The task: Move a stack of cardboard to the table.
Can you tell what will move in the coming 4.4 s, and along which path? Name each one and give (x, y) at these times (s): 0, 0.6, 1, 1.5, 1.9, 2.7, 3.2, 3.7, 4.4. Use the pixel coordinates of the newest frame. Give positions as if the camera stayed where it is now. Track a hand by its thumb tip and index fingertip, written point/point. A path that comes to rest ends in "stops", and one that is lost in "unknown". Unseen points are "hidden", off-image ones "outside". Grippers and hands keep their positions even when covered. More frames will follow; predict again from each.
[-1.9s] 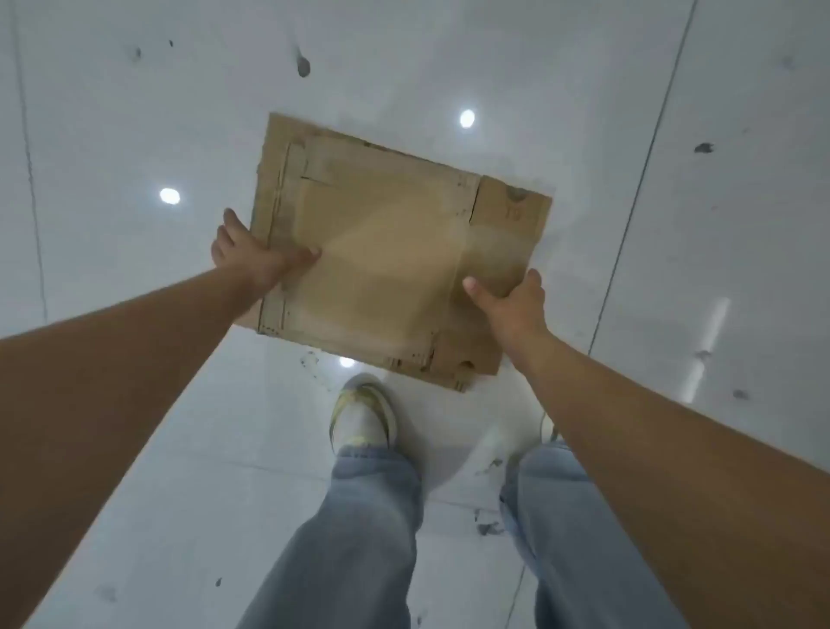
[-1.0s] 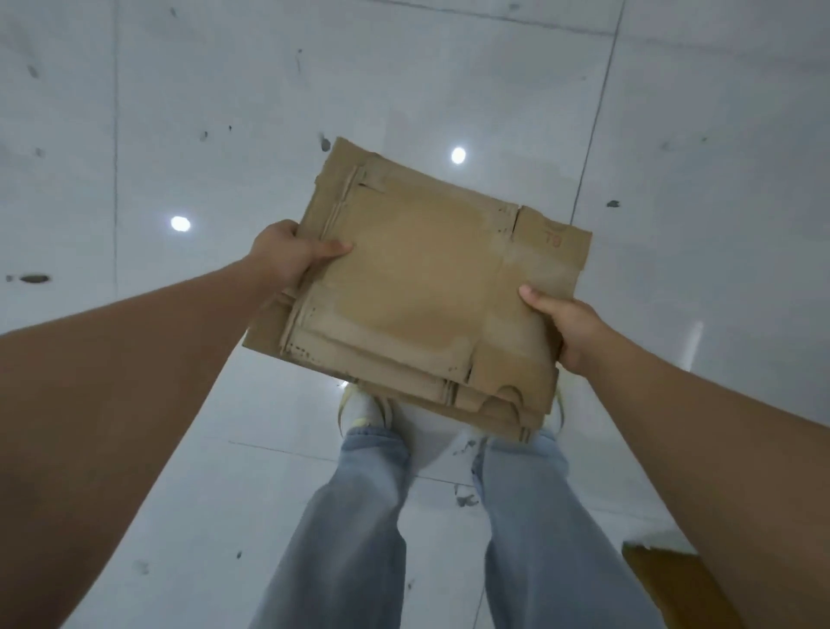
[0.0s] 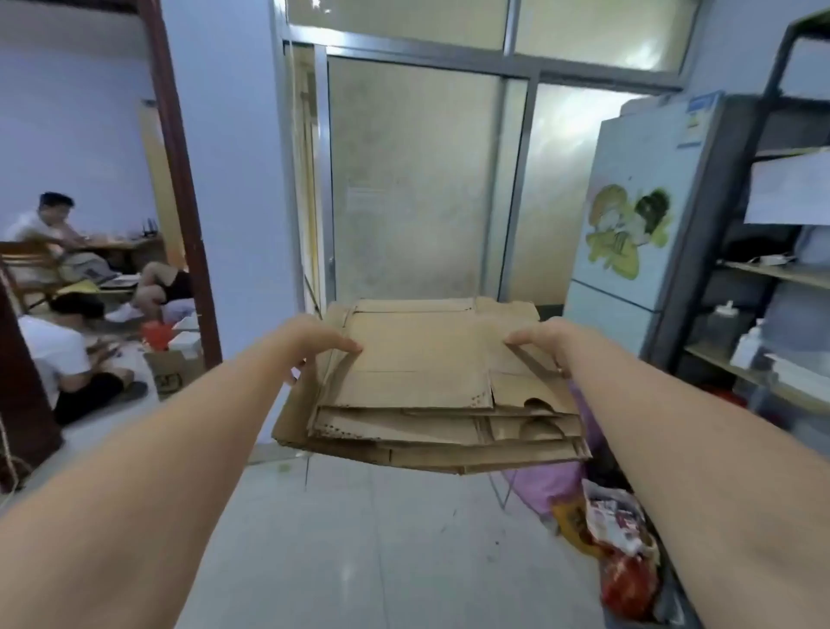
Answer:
stack of flattened cardboard: (431, 385) outside hidden hidden hidden hidden hidden hidden hidden
left hand: (363, 353)/(320, 343) outside/(755, 381) unknown

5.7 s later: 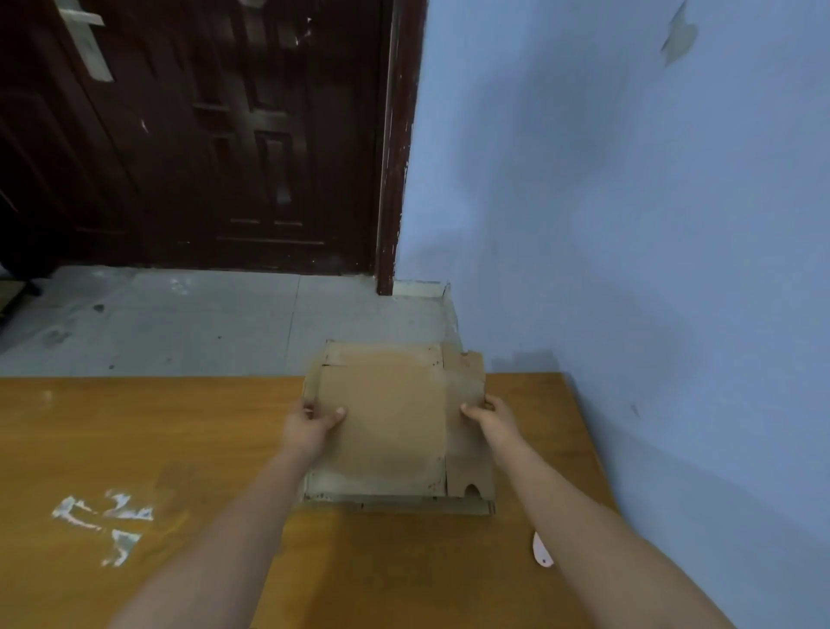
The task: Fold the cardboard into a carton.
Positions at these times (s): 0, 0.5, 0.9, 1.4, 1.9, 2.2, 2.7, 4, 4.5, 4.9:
stack of flattened cardboard: (396, 428) (398, 453) stops
small cardboard carton: (396, 420) (441, 483) (423, 589) outside outside outside outside outside outside outside
left hand: (345, 409)/(318, 402) (382, 484)/(357, 443) (300, 623)/(320, 579) outside (352, 604)/(365, 600) (373, 596)/(389, 589) (385, 621)/(386, 565) outside/(371, 604) outside outside/(347, 593)
right hand: (461, 407)/(477, 399) (524, 445)/(481, 457) (511, 532)/(468, 538) (560, 587)/(546, 548) outside/(472, 589) outside/(455, 550) outside outside/(519, 541) (530, 582)/(532, 547) (570, 604)/(531, 573)

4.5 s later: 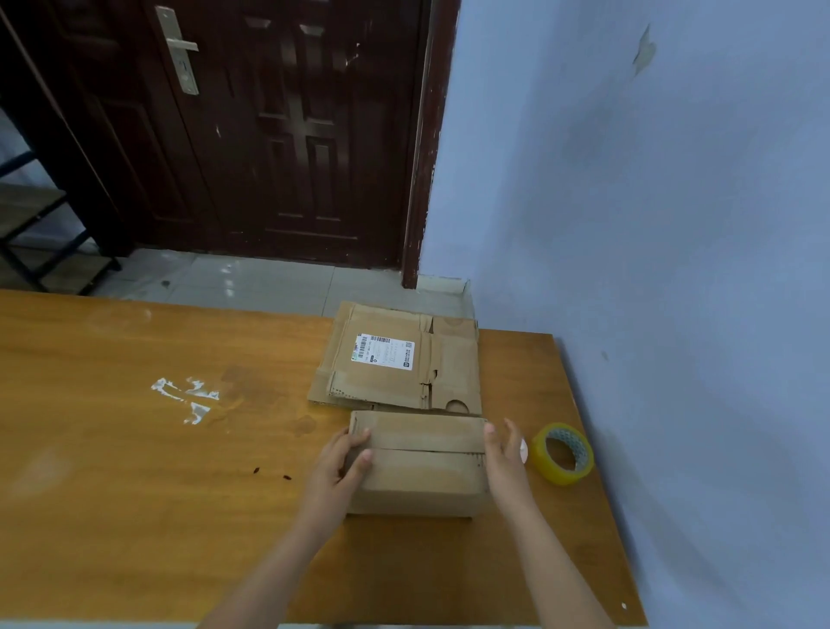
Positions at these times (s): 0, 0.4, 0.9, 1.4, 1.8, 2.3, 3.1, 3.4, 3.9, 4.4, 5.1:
small cardboard carton: (416, 463) (428, 454) (433, 412) (421, 439) (416, 453) (418, 454) (412, 450) (409, 451) (405, 448) (411, 451) (419, 451)
left hand: (371, 450)/(377, 433) (359, 414)/(357, 396) (365, 424)/(357, 414) (359, 483)/(352, 440) (350, 503)/(350, 465) (352, 421)/(355, 412) (396, 473)/(403, 420) (394, 458)/(397, 410) (365, 442)/(371, 423) (385, 461)/(372, 433) (378, 444)/(378, 416)
right hand: (486, 422)/(495, 415) (508, 423)/(489, 423) (498, 462)/(507, 408) (472, 469)/(485, 442) (464, 490)/(478, 455) (490, 430)/(494, 413) (440, 472)/(426, 422) (447, 459)/(431, 433) (426, 456)/(435, 398) (457, 429)/(462, 396) (450, 454)/(452, 433)

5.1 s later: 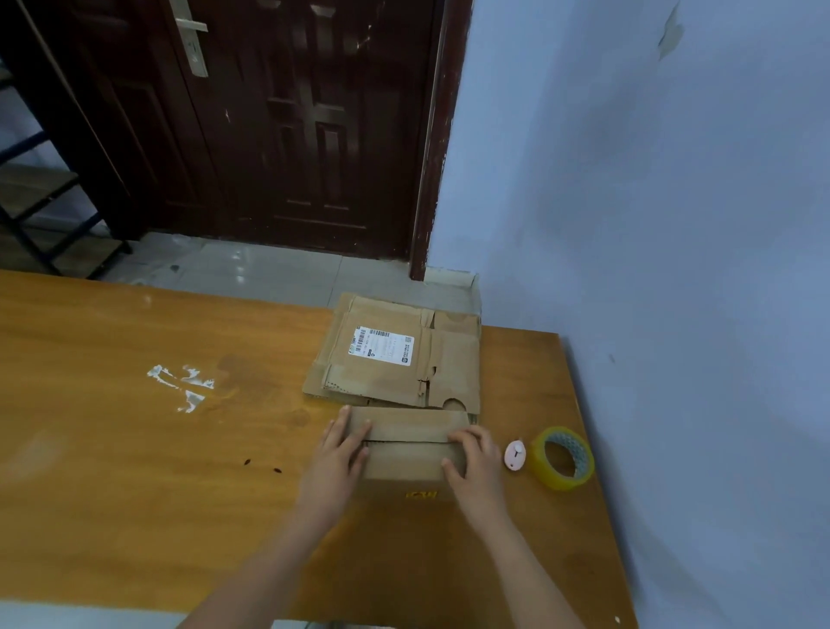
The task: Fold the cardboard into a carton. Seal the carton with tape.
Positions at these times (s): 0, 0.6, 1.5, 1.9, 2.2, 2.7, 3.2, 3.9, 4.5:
small cardboard carton: (409, 453) (414, 457) (411, 449) (408, 455) (387, 469) stops
yellow tape roll: (562, 458) (562, 458) (573, 457) (586, 457) (554, 469) (434, 486) (389, 486) (481, 364) (480, 381)
left hand: (367, 443)/(369, 414) (431, 459)/(433, 423) (430, 454)/(429, 423) (430, 453)/(428, 423) (441, 427)/(434, 397) (404, 426)/(428, 390) (371, 371)/(373, 382) (371, 344)/(378, 350) (389, 364)/(380, 375)
right hand: (442, 456)/(445, 434) (449, 465)/(452, 434) (544, 449)/(551, 429) (575, 459)/(584, 420) (549, 476)/(553, 418) (439, 482)/(430, 401) (393, 482)/(397, 374) (496, 367)/(542, 329) (501, 389)/(498, 350)

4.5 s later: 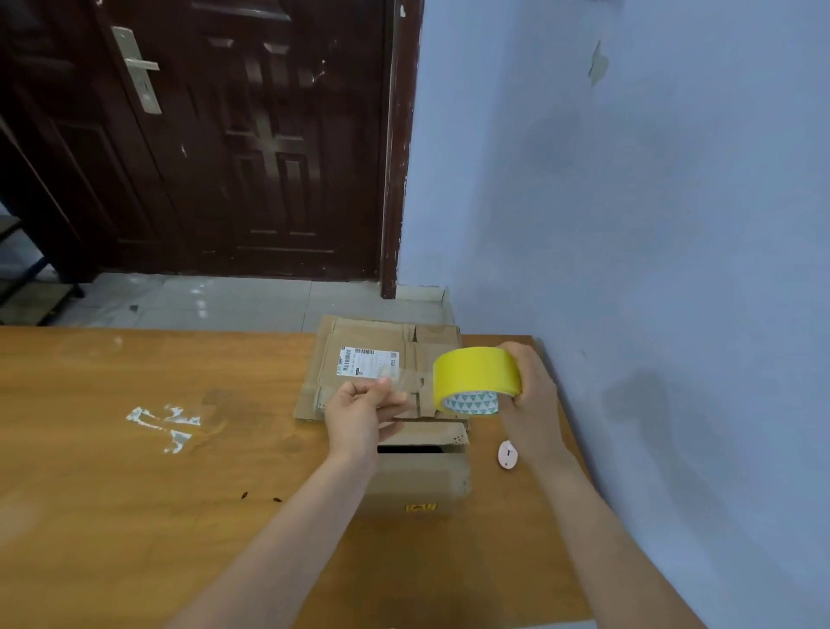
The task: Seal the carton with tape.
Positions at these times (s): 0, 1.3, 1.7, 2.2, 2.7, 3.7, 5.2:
small cardboard carton: (412, 467) (412, 467) (403, 460) (402, 462) (398, 464) (351, 475) (346, 461)
yellow tape roll: (477, 380) (521, 430) (510, 444) (489, 453) (487, 454) (431, 492) (423, 512)
left hand: (388, 375)/(382, 386) (327, 421)/(330, 430) (326, 436)/(328, 444) (314, 442)/(313, 447) (314, 455)/(317, 464) (286, 417)/(286, 425) (423, 516)/(391, 474)
right hand: (498, 385)/(489, 350) (538, 436)/(534, 398) (535, 460)/(522, 415) (516, 473)/(497, 432) (506, 486)/(493, 433) (447, 520)/(442, 476) (423, 529)/(431, 510)

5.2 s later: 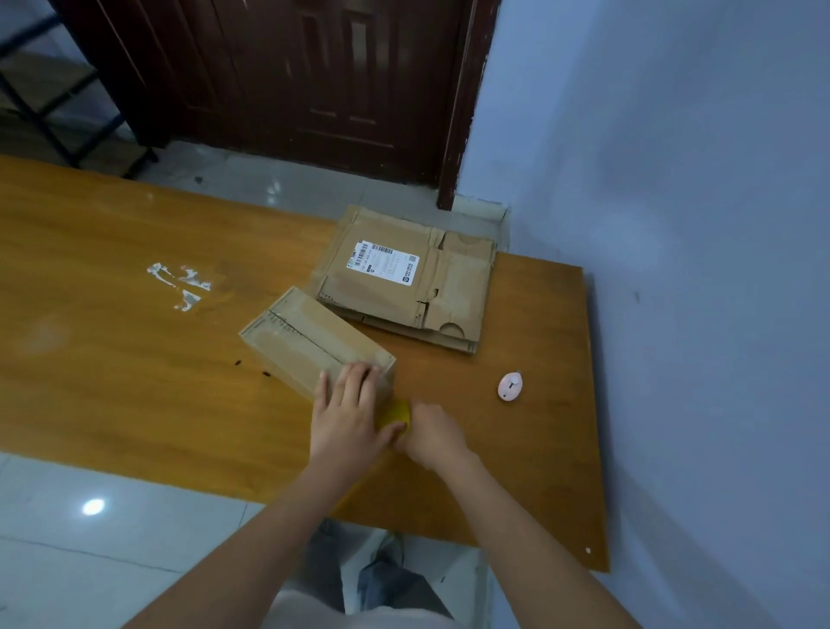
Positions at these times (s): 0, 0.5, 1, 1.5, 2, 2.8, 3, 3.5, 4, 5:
small cardboard carton: (318, 350) (318, 347) (318, 346) (317, 348) (318, 348) (318, 347) (311, 340) (279, 370) (290, 375) (290, 375)
yellow tape roll: (394, 419) (415, 433) (415, 433) (415, 433) (415, 433) (408, 439) (414, 444) (419, 427) (383, 364) (369, 424)
small pink oval cutter: (510, 386) (509, 386) (457, 377) (400, 390) (458, 396) (468, 395) stops
left hand: (392, 422)/(369, 375) (411, 424)/(361, 359) (411, 421)/(362, 353) (410, 422)/(363, 357) (412, 422)/(362, 354) (381, 382)/(364, 366) (369, 389)/(356, 364) (370, 368)/(332, 323) (382, 315)/(365, 326) (361, 283)/(350, 295)
right hand: (390, 434)/(405, 419) (516, 374)/(548, 388) (455, 381)/(459, 372) (404, 399)/(398, 397) (461, 393)/(466, 383) (393, 411)/(396, 406) (404, 417)/(409, 413) (412, 393)/(414, 392) (371, 311)/(379, 312) (364, 374)/(380, 410)

